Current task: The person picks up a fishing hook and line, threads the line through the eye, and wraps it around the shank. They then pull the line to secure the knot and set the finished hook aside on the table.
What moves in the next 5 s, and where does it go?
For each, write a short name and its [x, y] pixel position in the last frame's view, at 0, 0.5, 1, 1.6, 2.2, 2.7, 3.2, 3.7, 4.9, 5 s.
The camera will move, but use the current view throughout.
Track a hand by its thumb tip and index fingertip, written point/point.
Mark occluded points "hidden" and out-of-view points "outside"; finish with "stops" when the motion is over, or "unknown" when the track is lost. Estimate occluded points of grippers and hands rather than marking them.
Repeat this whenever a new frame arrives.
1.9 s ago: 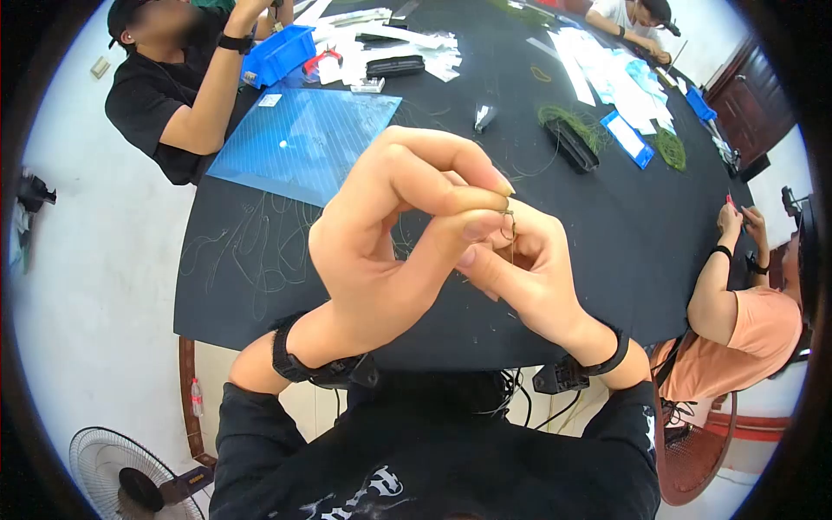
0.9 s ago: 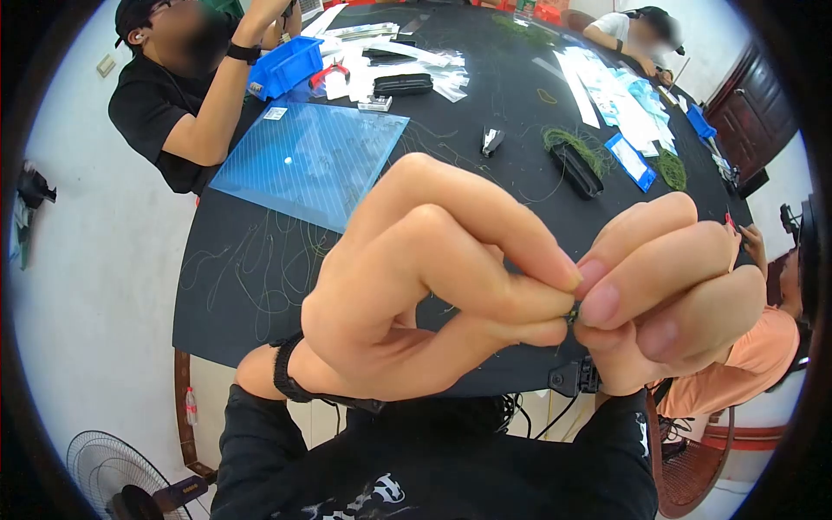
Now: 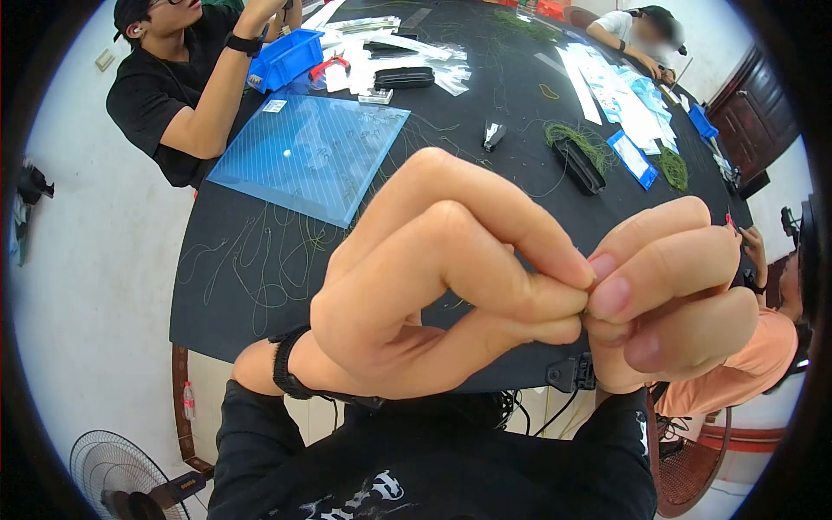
left hand: [566, 335]/[530, 297] [554, 325]/[528, 291] [554, 317]/[531, 290] [548, 306]/[529, 290] [525, 289]/[519, 291] [517, 295]/[518, 288] [537, 310]/[524, 293] [543, 311]/[529, 294] [540, 317]/[531, 300] [543, 318]/[530, 304]
right hand: [546, 326]/[634, 346] [543, 316]/[628, 351] [541, 306]/[624, 349] [541, 288]/[627, 337] [628, 225]/[585, 197] [650, 356]/[679, 293] [606, 358]/[661, 326] [605, 349]/[659, 322] [598, 367]/[653, 333] [599, 363]/[658, 325]

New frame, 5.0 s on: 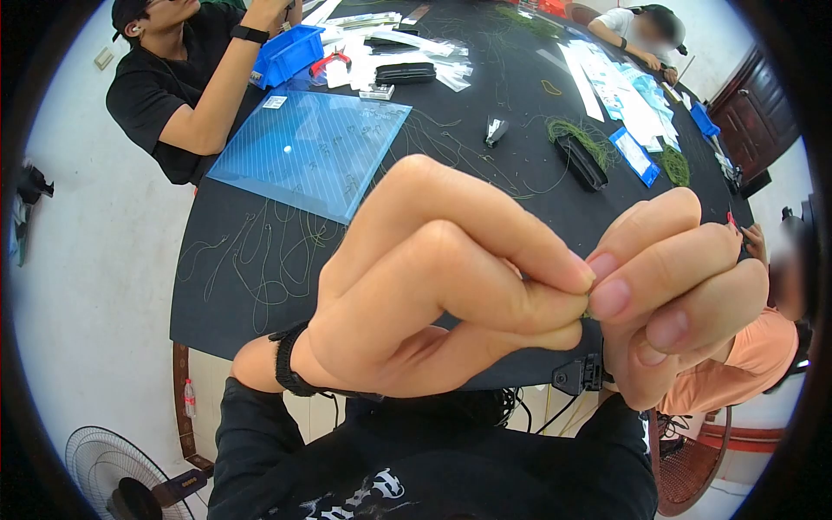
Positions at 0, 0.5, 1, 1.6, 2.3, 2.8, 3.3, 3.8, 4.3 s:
small metal fishing hook: hidden hidden [565, 268] [508, 145] [517, 161] [521, 161] [539, 187] [546, 205] [547, 214]
thin green fishing line: hidden hidden hidden [510, 175] [516, 206] [525, 220] [519, 283] [571, 250] [580, 268]
left hand: [549, 317]/[537, 303] [554, 317]/[540, 305] [546, 278]/[509, 239] [483, 146]/[481, 151] [493, 143]/[492, 167] [495, 168]/[472, 151] [494, 190]/[493, 180] [495, 224]/[514, 207] [493, 219]/[503, 201]
right hand: [606, 363]/[666, 325] [610, 364]/[664, 330] [646, 245]/[519, 163] [497, 232]/[471, 226] [479, 230]/[464, 209] [530, 262]/[519, 250] [564, 282]/[547, 270] [599, 282]/[584, 264] [624, 308]/[603, 277]

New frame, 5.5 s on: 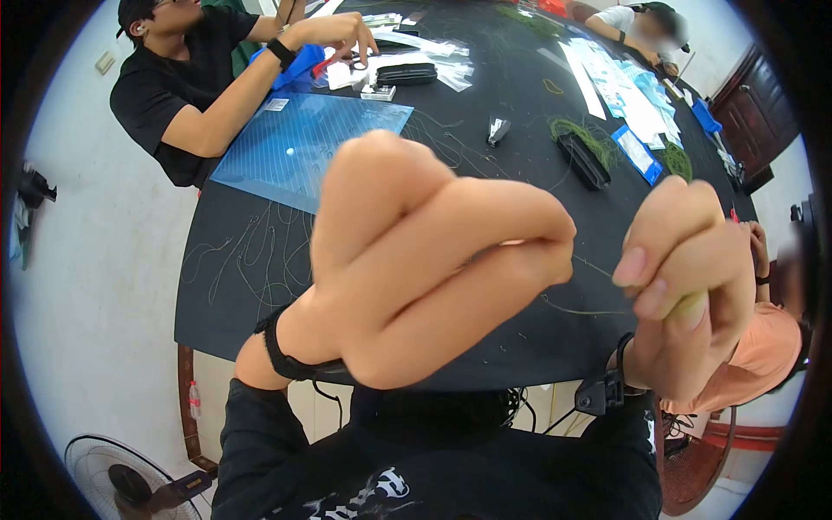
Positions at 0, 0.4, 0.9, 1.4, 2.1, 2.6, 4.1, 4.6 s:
small metal fishing hook: hidden hidden [546, 200] [546, 221] [544, 259] [542, 235] [573, 289] hidden
thin green fishing line: [601, 276] [587, 295] [565, 265] [598, 245] [569, 272] [546, 293] hidden hidden
left hand: [515, 257]/[540, 244] [516, 260]/[540, 249] [506, 211]/[520, 201] [522, 317]/[556, 304] [515, 251]/[484, 238] [509, 234]/[502, 222] [541, 286]/[551, 265] [530, 256]/[523, 243]
right hand: [687, 303]/[657, 303] [705, 216]/[673, 256] [597, 338]/[585, 316] [617, 189]/[600, 182] [478, 295]/[492, 294] [545, 353]/[528, 335] [493, 235]/[486, 240] [460, 216]/[471, 214]

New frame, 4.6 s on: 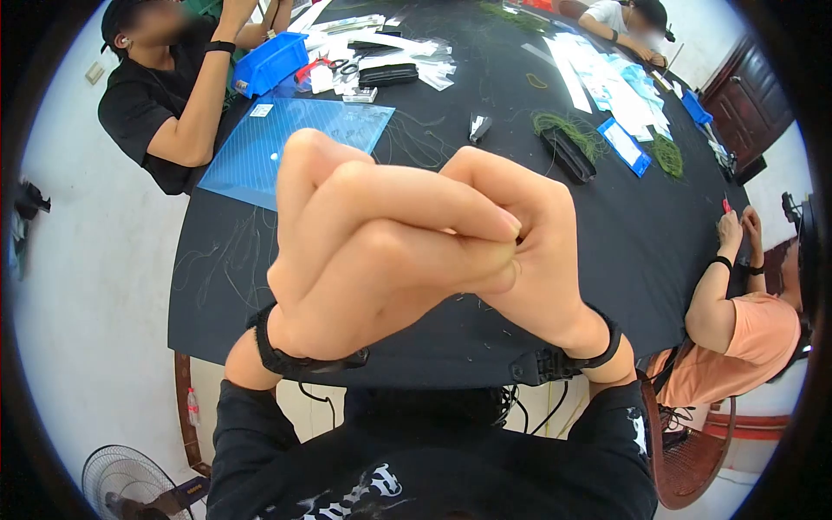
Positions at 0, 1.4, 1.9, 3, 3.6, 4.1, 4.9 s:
small metal fishing hook: hidden [322, 126] hidden [491, 207] [513, 223] hidden hidden
thin green fishing line: hidden [406, 146] [528, 229] [443, 147] [456, 159] [468, 173] [489, 98]
left hand: [489, 254]/[475, 241] [276, 114]/[318, 95] [513, 288]/[501, 284] [472, 204]/[448, 184] [503, 252]/[474, 194] [488, 242]/[483, 211] [188, 103]/[202, 70]
right hand: [417, 216]/[429, 213] [473, 184]/[451, 184] [491, 153]/[482, 155] [489, 223]/[494, 187] [512, 225]/[523, 207] [519, 232]/[532, 216] [757, 172]/[744, 144]

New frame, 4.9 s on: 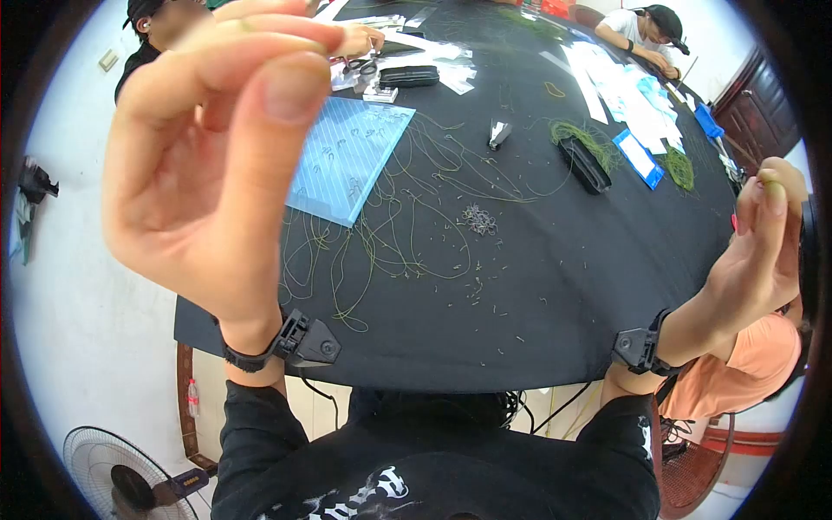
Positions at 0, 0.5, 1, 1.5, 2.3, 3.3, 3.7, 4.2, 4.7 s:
thin green fishing line: [546, 110] [582, 174] [604, 224] [550, 317] [541, 333] [488, 226] [469, 147] [456, 152] [376, 261]
left hand: [231, 82]/[248, 49] [130, 73]/[154, 38] [466, 176]/[483, 145] [545, 343]/[559, 152] [550, 349]/[555, 138] [505, 238]/[497, 118] [413, 123]/[379, 28] [362, 99]/[339, 34] [230, 252]/[190, 221]

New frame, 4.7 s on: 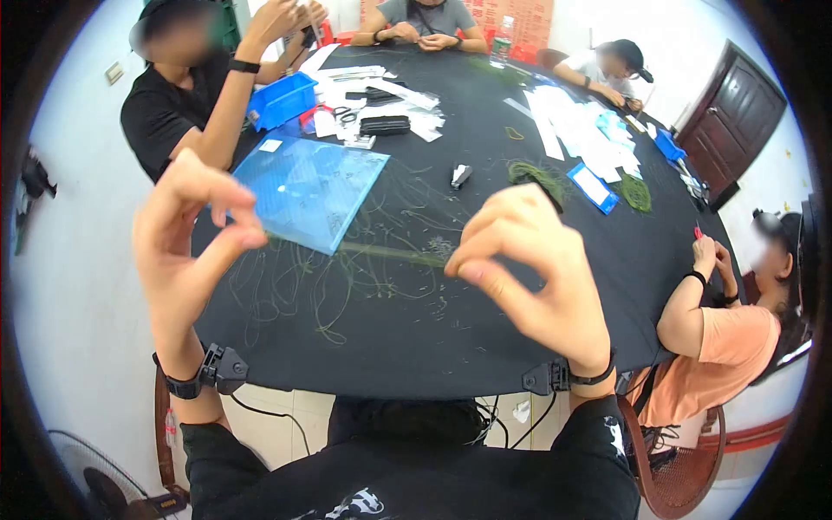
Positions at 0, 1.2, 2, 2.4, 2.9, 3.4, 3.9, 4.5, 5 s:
thin green fishing line: [358, 250] [185, 305] [241, 273] [236, 264] stops
thin green fishing line: [474, 224] [474, 224] [474, 224] [474, 224] [474, 224] [474, 224] [454, 202] [423, 221] [456, 191]
left hand: [260, 231]/[243, 201] [164, 263]/[164, 262] [261, 187]/[266, 182] [264, 164]/[266, 164] [401, 338]/[407, 332] [437, 317]/[444, 323] [436, 303]/[443, 310] [416, 259]/[421, 238] [436, 187]/[438, 173]
right hand: [470, 266]/[470, 267] [402, 412]/[396, 403] [527, 339]/[525, 338] [535, 308]/[532, 310] [538, 181]/[537, 192] [483, 146]/[487, 145] [470, 151]/[481, 145] [458, 202]/[459, 195] [461, 167]/[452, 172]

